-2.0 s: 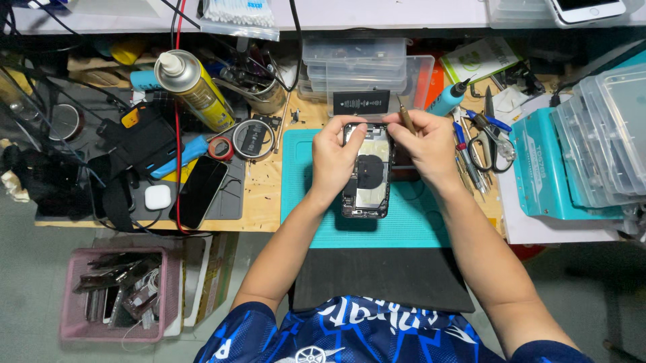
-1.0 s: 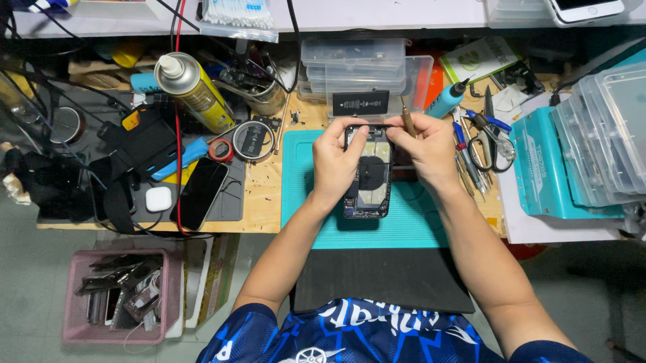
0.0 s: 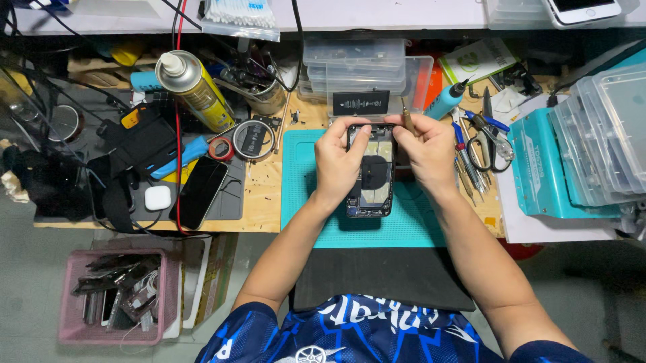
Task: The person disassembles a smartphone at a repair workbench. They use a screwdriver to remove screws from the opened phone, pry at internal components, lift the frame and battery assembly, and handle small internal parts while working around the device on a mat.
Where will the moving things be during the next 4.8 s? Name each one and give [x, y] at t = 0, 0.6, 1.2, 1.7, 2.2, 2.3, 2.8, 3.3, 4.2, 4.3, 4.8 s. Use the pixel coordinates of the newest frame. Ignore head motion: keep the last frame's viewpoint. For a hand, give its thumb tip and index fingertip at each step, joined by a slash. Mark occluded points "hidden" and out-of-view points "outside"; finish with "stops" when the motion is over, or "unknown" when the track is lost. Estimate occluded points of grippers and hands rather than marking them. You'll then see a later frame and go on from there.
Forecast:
left hand: [368, 129]/[369, 124] [368, 131]/[369, 125] [375, 133]/[371, 127] [377, 131]/[369, 130] [378, 131]/[368, 129] [378, 131]/[368, 128] [386, 133]/[383, 121] [382, 134]/[381, 127] [370, 134]/[378, 130] [371, 135]/[377, 135] [373, 136]/[377, 136]
right hand: [395, 129]/[389, 119] [394, 130]/[388, 122] [390, 132]/[387, 121] [388, 131]/[384, 124] [386, 132]/[384, 121] [385, 132]/[388, 121] [402, 128]/[404, 124] [392, 132]/[397, 124] [386, 137]/[392, 127] stops

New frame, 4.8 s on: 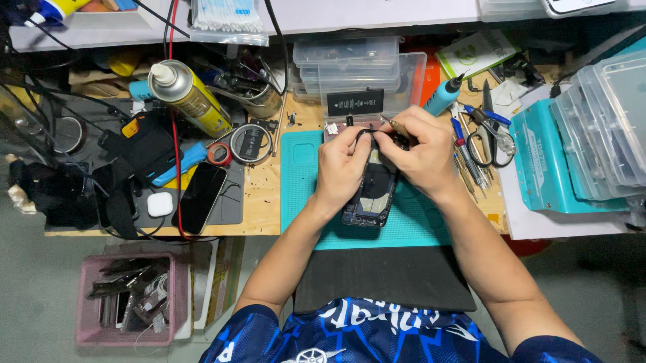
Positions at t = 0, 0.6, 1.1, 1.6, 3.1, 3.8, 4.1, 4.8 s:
opened smartphone chassis: [371, 179] [360, 134] [317, 114] [330, 128] [329, 143] [333, 143] [340, 147] [326, 131]
brass-colored screwdriver: [398, 129] [415, 100] [394, 116] [418, 120] [409, 118] stops
left hand: [369, 135]/[373, 136] [297, 105]/[353, 102] [354, 129]/[350, 112] [370, 135]/[374, 129] [370, 142]/[370, 134] [372, 142]/[370, 128] [374, 142]/[373, 130] [366, 136]/[369, 131]
right hand: [380, 135]/[389, 129] [405, 109]/[391, 104] [371, 129]/[370, 124] [392, 127]/[390, 122] [387, 125]/[386, 124] stops

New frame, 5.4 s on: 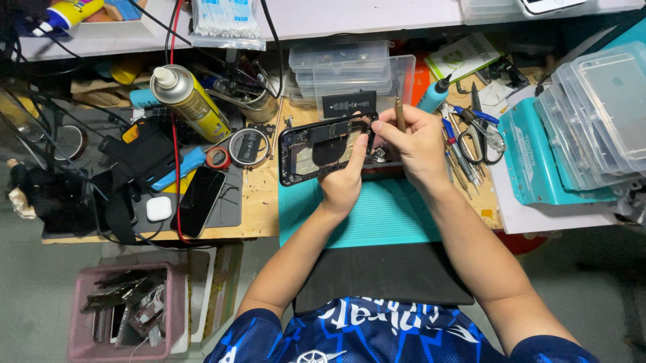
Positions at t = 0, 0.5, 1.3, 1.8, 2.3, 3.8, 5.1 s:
opened smartphone chassis: [325, 147] [329, 151] [325, 144] [331, 142] [326, 135] [315, 134] [314, 140]
brass-colored screwdriver: [400, 115] [397, 118] [394, 117] [394, 117] [396, 113] [397, 123] [394, 132]
left hand: [365, 141]/[362, 126] [367, 141]/[364, 127] [362, 140]/[363, 132] [364, 141]/[363, 132] [361, 137]/[362, 130] [352, 136]/[347, 125] [355, 136]/[353, 131]
right hand: [377, 124]/[378, 123] [375, 127]/[377, 124] [374, 126]/[376, 118] [377, 122]/[379, 121] [385, 116]/[377, 118] [380, 130]/[374, 121] [375, 146]/[376, 139]

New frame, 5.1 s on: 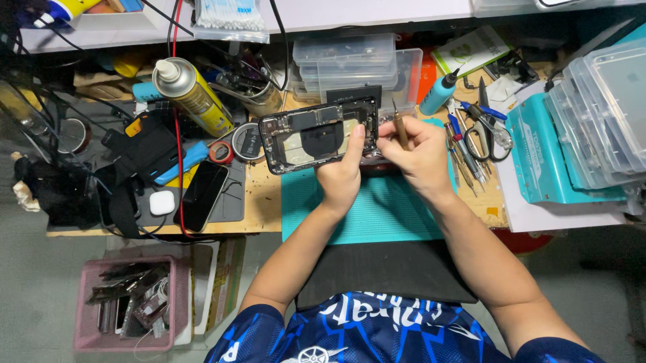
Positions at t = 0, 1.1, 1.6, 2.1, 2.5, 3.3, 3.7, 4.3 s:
opened smartphone chassis: [318, 135] [317, 139] [315, 137] [326, 144] [329, 146] [347, 130] stops
brass-colored screwdriver: [400, 128] [393, 133] [391, 135] [397, 129] [399, 125] [410, 110] [402, 119] [407, 119]
left hand: [360, 132]/[358, 126] [365, 141]/[364, 132] [365, 140]/[364, 132] [366, 138]/[371, 134] [367, 145]/[369, 134] [379, 150]/[377, 139] [359, 129]/[355, 115] [354, 127]/[358, 118]
right hand: [380, 142]/[381, 135] [377, 136]/[379, 138] [376, 143]/[377, 135] [381, 134]/[383, 127] [379, 128]/[387, 129] [385, 122]/[388, 117] [382, 132]/[384, 125] [390, 131]/[388, 124]

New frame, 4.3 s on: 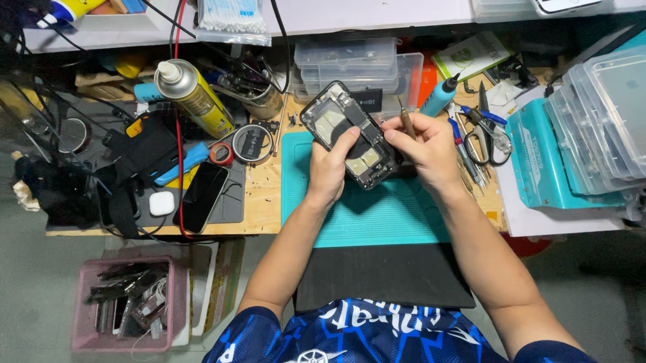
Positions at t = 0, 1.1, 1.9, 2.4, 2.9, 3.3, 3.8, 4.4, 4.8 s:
opened smartphone chassis: [349, 135] [361, 124] [363, 119] [359, 121] [358, 120] [361, 121] [359, 121] [361, 121] [347, 113]
left hand: [354, 130]/[358, 120] [380, 144]/[383, 129] [378, 138]/[382, 123] [374, 133]/[377, 124] [372, 133]/[376, 122] [367, 135]/[376, 126] [375, 137]/[380, 125] [363, 131]/[375, 125] [354, 126]/[363, 121]

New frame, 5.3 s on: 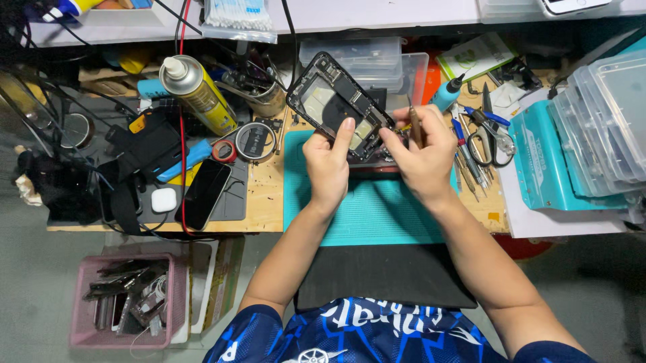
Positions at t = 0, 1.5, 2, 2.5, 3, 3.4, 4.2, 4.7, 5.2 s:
opened smartphone chassis: [340, 107] [336, 126] [332, 123] [335, 124] [353, 128] [358, 132] [378, 98] [389, 124] [393, 141]
brass-colored screwdriver: [415, 125] [396, 123] [402, 117] [392, 125] [400, 125] [401, 123] [453, 107] hidden hidden
left hand: [349, 123]/[354, 120] [359, 131]/[354, 123] [343, 122]/[339, 116] [348, 124]/[344, 116] [368, 134]/[371, 125] [373, 141]/[373, 131] [368, 134]/[363, 103] [373, 145]/[369, 95] [423, 177]/[381, 106]
right hand: [385, 130]/[398, 117] [380, 128]/[387, 126] [376, 131]/[387, 115] [376, 139]/[370, 128] [380, 138]/[383, 132] [382, 133]/[384, 132] [442, 100]/[435, 99] [412, 144]/[407, 123] [408, 161]/[412, 144]

